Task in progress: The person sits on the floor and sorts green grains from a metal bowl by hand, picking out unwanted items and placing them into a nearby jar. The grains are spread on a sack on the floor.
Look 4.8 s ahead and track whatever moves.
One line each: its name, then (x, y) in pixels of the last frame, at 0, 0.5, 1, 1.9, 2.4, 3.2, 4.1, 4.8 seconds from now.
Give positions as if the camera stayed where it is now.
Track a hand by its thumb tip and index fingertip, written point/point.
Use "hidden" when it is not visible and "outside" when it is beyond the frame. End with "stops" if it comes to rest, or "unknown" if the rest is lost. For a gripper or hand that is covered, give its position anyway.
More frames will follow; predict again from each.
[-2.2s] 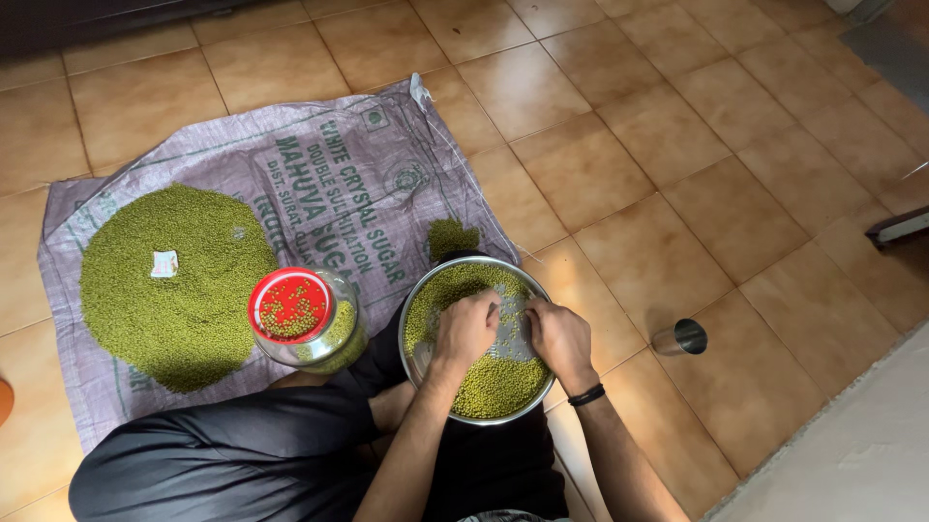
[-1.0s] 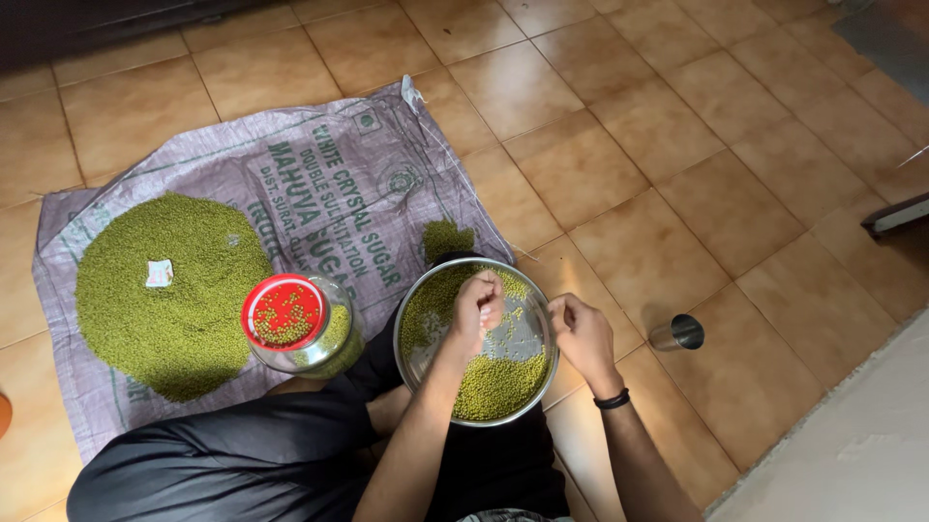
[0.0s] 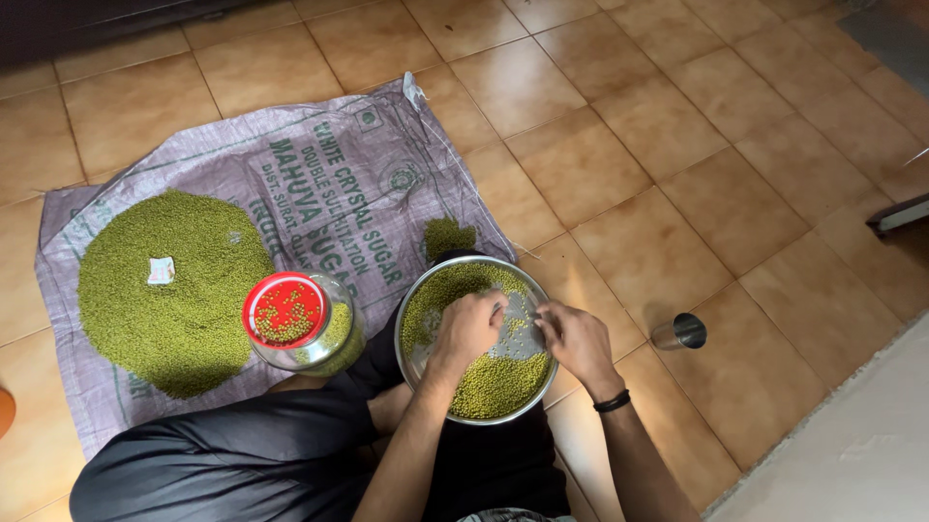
left hand: (499, 310)/(503, 306) (481, 318)/(481, 321) (480, 322)/(478, 324) (455, 339)/(452, 340) (473, 343)/(471, 340) (498, 347)/(503, 362) (482, 327)/(485, 348) (489, 332)/(494, 355)
right hand: (539, 322)/(541, 310) (523, 321)/(520, 315) (548, 308)/(543, 308) (523, 334)/(521, 326) (522, 344)/(524, 334) (498, 348)/(485, 349) (508, 352)/(507, 345) (521, 336)/(522, 330)

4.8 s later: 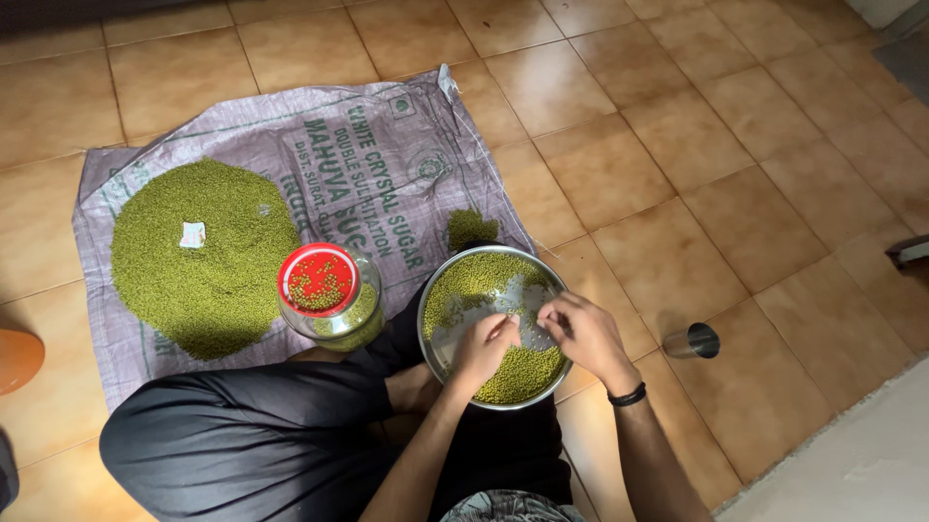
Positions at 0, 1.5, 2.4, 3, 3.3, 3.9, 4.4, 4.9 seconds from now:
left hand: (512, 319)/(514, 342) (495, 339)/(493, 343) (464, 310)/(473, 327) (401, 300)/(415, 323) (383, 313)/(396, 332) (404, 319)/(415, 342) (423, 318)/(423, 336) (423, 321)/(418, 338)
right hand: (544, 324)/(546, 318) (552, 325)/(539, 316) (520, 331)/(500, 319) (504, 324)/(487, 308) (488, 321)/(472, 312) (454, 359)/(439, 357) (552, 333)/(539, 324) (546, 331)/(534, 326)

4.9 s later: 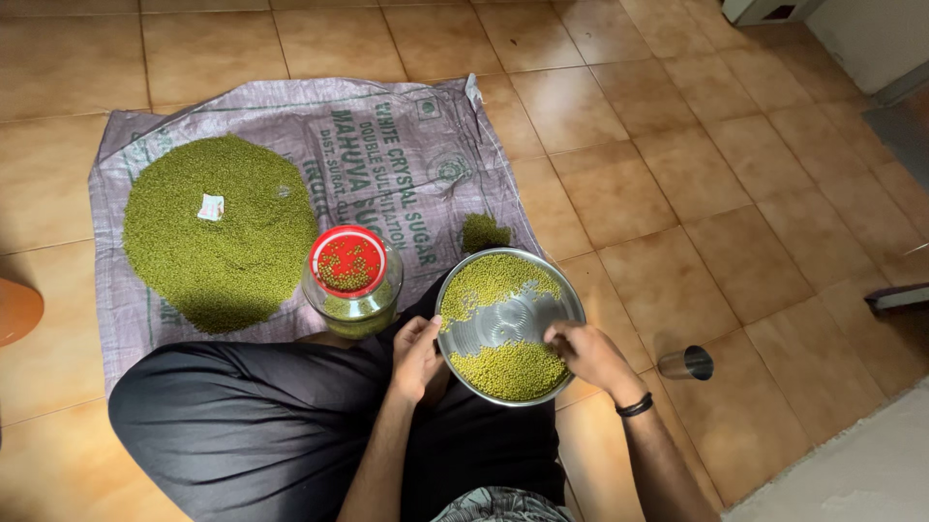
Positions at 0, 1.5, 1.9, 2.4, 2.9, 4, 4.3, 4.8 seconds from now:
left hand: (436, 320)/(429, 337) (505, 312)/(507, 308) (502, 307)/(499, 306) (503, 311)/(501, 312) (508, 309)/(507, 306) (525, 324)/(525, 325) (521, 330)/(523, 319) (516, 303)/(518, 311)
right hand: (556, 344)/(545, 337) (546, 313)/(544, 302) (521, 314)/(525, 307) (540, 314)/(543, 309) (543, 323)/(545, 317) (576, 309)/(575, 311) (564, 309)/(558, 308) (547, 343)/(543, 337)

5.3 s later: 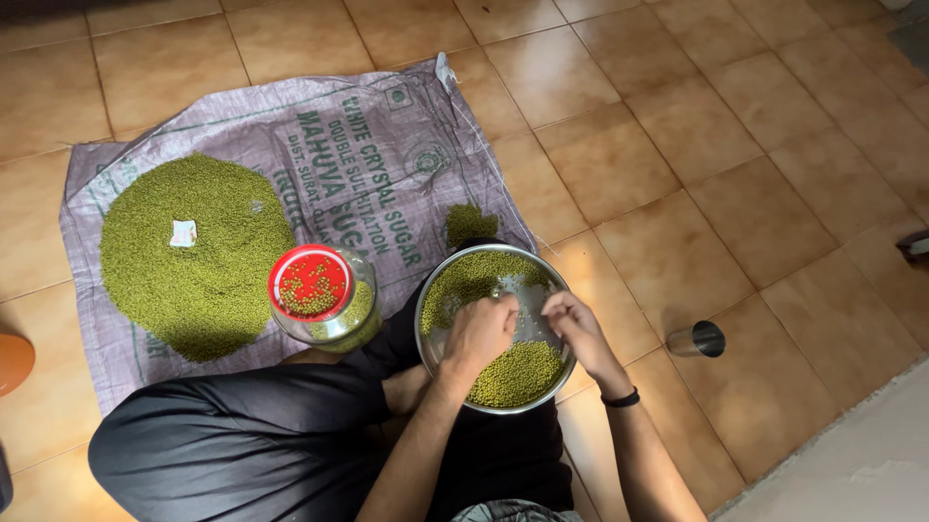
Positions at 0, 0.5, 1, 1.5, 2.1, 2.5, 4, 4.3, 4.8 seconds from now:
left hand: (511, 310)/(511, 315) (487, 316)/(484, 311) (498, 316)/(498, 317) (493, 323)/(488, 319) (466, 303)/(470, 309) (475, 307)/(484, 316) (499, 312)/(518, 320) (489, 303)/(495, 324) (474, 297)/(489, 310)
right hand: (553, 316)/(544, 312) (531, 316)/(532, 310) (541, 312)/(529, 310) (530, 317)/(521, 299) (524, 328)/(523, 321) (550, 315)/(543, 312) (499, 333)/(492, 328) (523, 314)/(524, 307) (519, 332)/(516, 327)

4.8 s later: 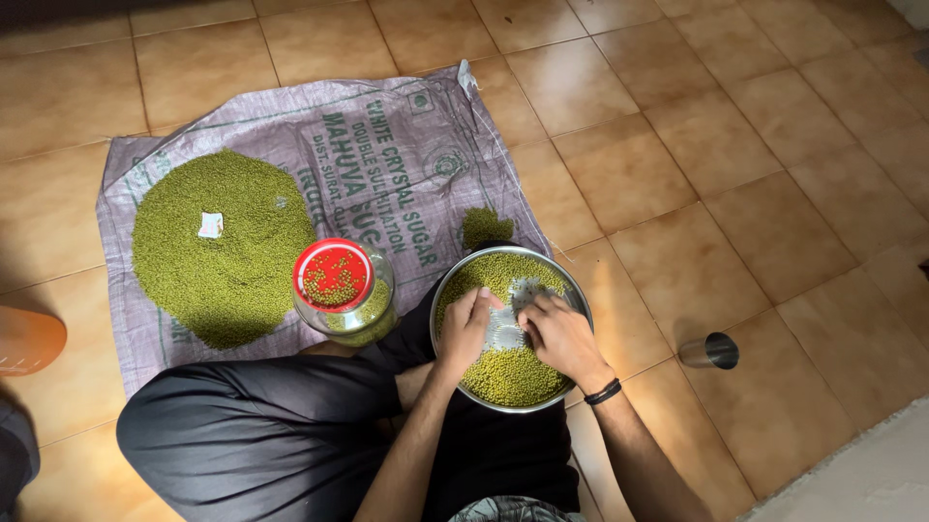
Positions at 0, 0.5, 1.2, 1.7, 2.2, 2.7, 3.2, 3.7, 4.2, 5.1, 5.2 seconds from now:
left hand: (485, 291)/(500, 305) (514, 299)/(524, 334) (507, 331)/(506, 337) (440, 310)/(432, 321) (431, 313)/(430, 328) (433, 307)/(434, 322) (433, 307)/(433, 323) stops
right hand: (529, 328)/(526, 323) (553, 309)/(536, 295) (554, 325)/(531, 298) (527, 334)/(502, 312) (511, 319)/(497, 287) (494, 326)/(466, 299) (476, 344)/(446, 329) (471, 346)/(468, 339) (474, 347)/(471, 341) (469, 343)/(465, 334) (467, 343)/(464, 336)

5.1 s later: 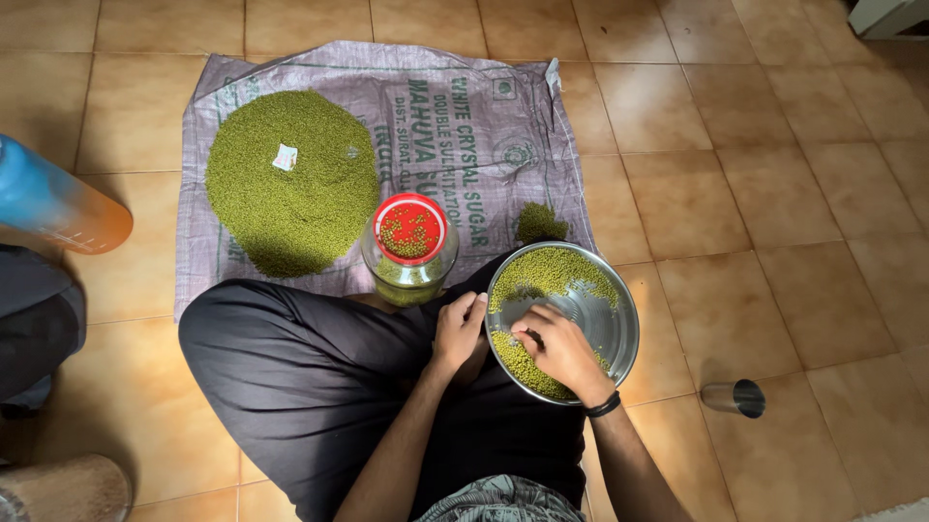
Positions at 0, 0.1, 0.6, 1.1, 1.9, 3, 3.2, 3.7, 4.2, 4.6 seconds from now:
left hand: (484, 295)/(474, 313) (483, 295)/(475, 313) (471, 289)/(467, 310) (472, 286)/(480, 314) (486, 296)/(478, 315) (495, 304)/(486, 320) (501, 309)/(487, 314) (516, 318)/(510, 316) (516, 311)/(516, 310) (515, 307)/(513, 311)
right hand: (518, 338)/(517, 328) (517, 338)/(514, 329) (528, 316)/(530, 312) (533, 304)/(527, 292) (518, 320)/(512, 296) (543, 320)/(542, 314) (537, 324)/(538, 317) (535, 335)/(538, 331) (541, 317)/(541, 310) (541, 318)/(539, 312)

